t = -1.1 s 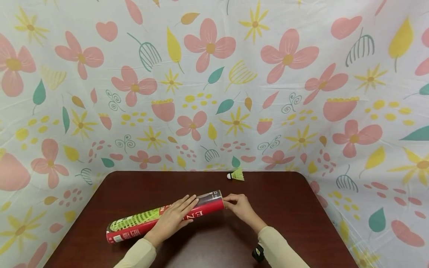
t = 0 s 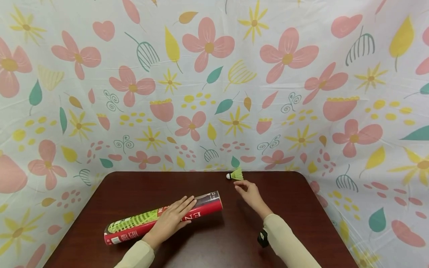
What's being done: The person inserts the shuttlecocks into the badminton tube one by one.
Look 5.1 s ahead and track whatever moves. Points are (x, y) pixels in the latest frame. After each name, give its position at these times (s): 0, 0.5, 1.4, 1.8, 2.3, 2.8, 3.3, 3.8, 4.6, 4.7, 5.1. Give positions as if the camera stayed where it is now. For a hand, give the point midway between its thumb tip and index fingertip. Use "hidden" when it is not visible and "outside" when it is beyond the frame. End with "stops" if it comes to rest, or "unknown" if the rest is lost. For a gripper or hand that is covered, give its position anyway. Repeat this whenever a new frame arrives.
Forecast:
yellow-green shuttlecock: (236, 175) (236, 175) (234, 175) (235, 180) (233, 184) (233, 186) (228, 190) (222, 194) (222, 195) stops
right hand: (242, 185) (249, 177) (246, 177) (246, 181) (247, 184) (248, 186) (244, 192) (236, 198) (233, 199) (232, 199) (228, 200)

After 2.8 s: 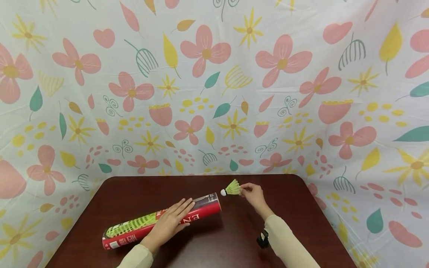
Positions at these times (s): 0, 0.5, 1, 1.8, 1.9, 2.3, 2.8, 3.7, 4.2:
yellow-green shuttlecock: (231, 189) (226, 193) (221, 197) (220, 198) (220, 198) (218, 199) hidden hidden hidden
right hand: (247, 189) (243, 195) (234, 201) (231, 202) (230, 202) (227, 203) (224, 204) (239, 204) (248, 208)

